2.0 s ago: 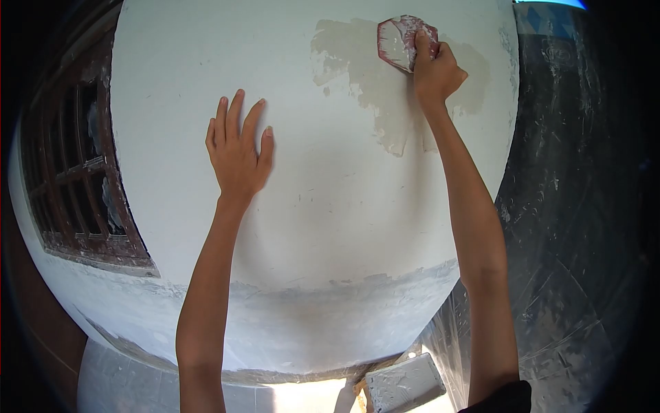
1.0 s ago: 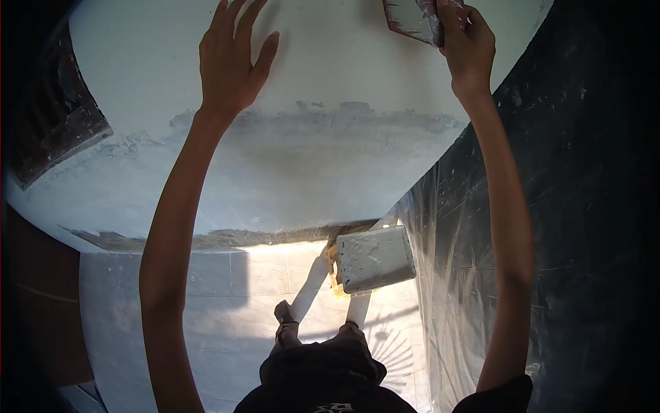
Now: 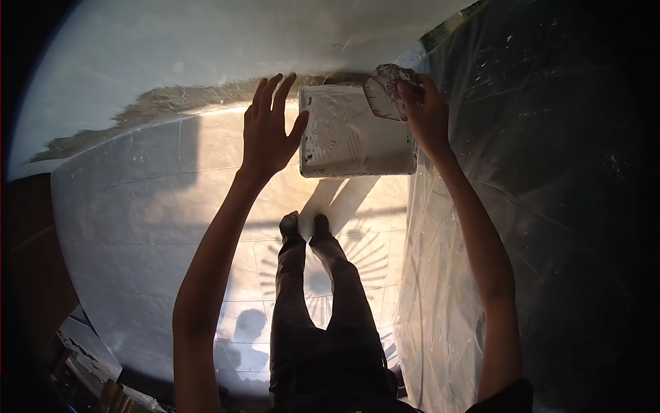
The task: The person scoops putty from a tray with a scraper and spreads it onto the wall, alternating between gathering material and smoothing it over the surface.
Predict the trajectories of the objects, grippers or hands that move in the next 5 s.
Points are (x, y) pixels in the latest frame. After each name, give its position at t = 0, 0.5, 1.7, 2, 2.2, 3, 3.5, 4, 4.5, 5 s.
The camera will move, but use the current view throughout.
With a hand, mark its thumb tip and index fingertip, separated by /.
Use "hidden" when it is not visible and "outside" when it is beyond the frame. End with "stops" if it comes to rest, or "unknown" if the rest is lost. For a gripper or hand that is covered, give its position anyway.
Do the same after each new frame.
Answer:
red putty scraper: (390, 92) (363, 119) (343, 163) (344, 159) (344, 158) (353, 153) (353, 152) (381, 106) hidden hidden
left hand: (305, 113)/(289, 76) (325, 180)/(300, 141) (326, 181)/(298, 142) (326, 180)/(297, 141) (325, 179)/(297, 142) (325, 180)/(297, 143) (325, 179)/(296, 141) (300, 121)/(269, 84) unknown
right hand: (399, 84)/(405, 79) (368, 117)/(369, 110) (348, 160)/(345, 155) (345, 157)/(340, 148) (344, 155)/(339, 145) (349, 142)/(347, 137) (351, 139)/(349, 137) (385, 87)/(372, 91) unknown

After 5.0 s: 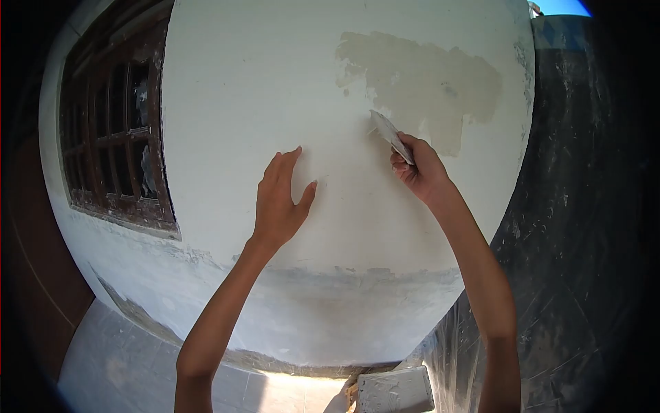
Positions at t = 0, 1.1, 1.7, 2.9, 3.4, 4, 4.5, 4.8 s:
red putty scraper: (391, 136) (321, 33) (328, 69) (342, 76) (348, 157) (356, 117) (350, 119) (345, 93)
right hand: (401, 135)/(394, 141) (332, 41)/(336, 37) (337, 79)/(332, 72) (357, 86)/(343, 77) (360, 164)/(347, 155) (366, 129)/(350, 116) (363, 133)/(348, 115) (353, 111)/(338, 94)

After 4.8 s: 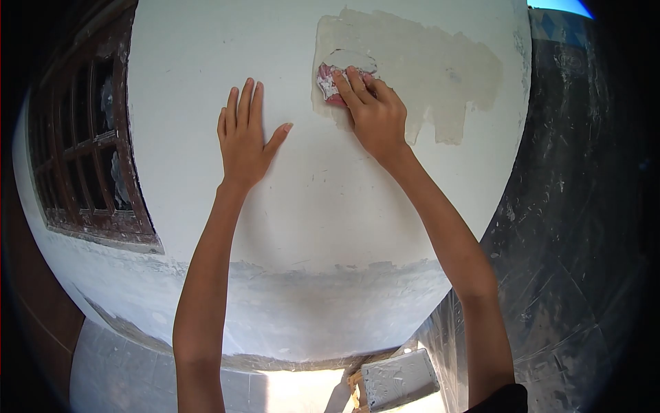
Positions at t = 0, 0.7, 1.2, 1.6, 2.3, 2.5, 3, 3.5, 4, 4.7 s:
red putty scraper: (345, 76) (367, 113) (388, 91) (363, 93) (373, 71) (424, 65) (433, 53) (407, 29) (387, 30) (440, 40)
right hand: (353, 97)/(338, 77) (366, 111)/(370, 108) (393, 84)/(408, 89) (374, 82)/(385, 85) (382, 62)/(394, 72) (430, 54)/(435, 69) (438, 41)/(445, 57) (406, 18)/(419, 31) (395, 20)/(408, 34) (446, 30)/(448, 46)

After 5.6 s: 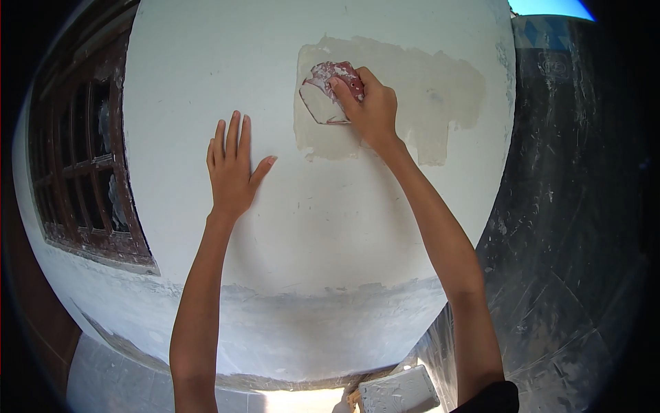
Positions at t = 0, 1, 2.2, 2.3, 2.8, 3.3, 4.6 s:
red putty scraper: (330, 93) (434, 112) (418, 112) (445, 114) (391, 89) (361, 98) (424, 84)
right hand: (343, 77)/(356, 87) (444, 104)/(442, 120) (426, 104)/(429, 120) (454, 105)/(452, 122) (403, 81)/(414, 96) (382, 82)/(391, 102) (434, 73)/(438, 98)

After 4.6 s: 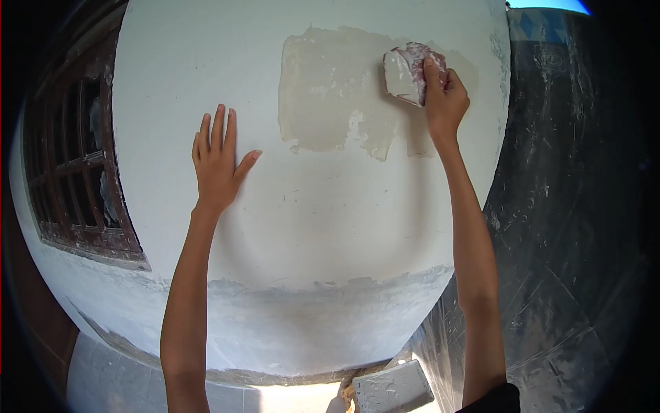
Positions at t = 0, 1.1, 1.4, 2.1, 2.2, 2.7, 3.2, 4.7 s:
red putty scraper: (412, 73) (393, 107) (411, 107) (385, 51) (324, 55) (437, 56) (409, 84) (434, 112)
right hand: (423, 62)/(428, 89) (403, 96)/(412, 118) (424, 99)/(418, 122) (403, 38)/(401, 60) (336, 37)/(350, 57) (452, 49)/(448, 69) (423, 74)/(424, 94) (449, 104)/(446, 127)

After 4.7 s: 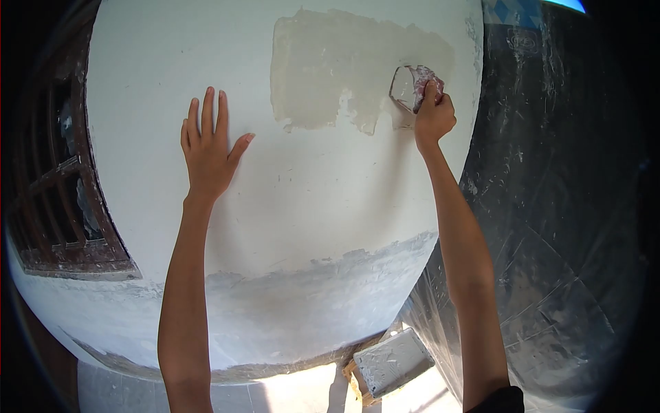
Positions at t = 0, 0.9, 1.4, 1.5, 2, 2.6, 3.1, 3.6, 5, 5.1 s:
red putty scraper: (416, 89) (401, 322) (401, 352) (400, 353) (392, 353) (392, 369) (397, 383) (394, 378) (406, 327) (409, 314)
left hand: (250, 131)/(223, 94) (353, 348)/(340, 331) (383, 390)/(366, 374) (384, 392)/(367, 376) (387, 394)/(364, 381) (388, 395)/(364, 380) (388, 394)/(364, 381) (388, 394)/(363, 381) (376, 360)/(359, 347) (378, 350)/(361, 336)
right hand: (429, 81)/(427, 102) (407, 313)/(404, 317) (402, 349)/(403, 347) (401, 351)/(401, 346) (392, 351)/(391, 348) (396, 368)/(394, 368) (399, 380)/(399, 379) (393, 376)/(389, 374) (407, 318)/(401, 324) (409, 306)/(404, 313)

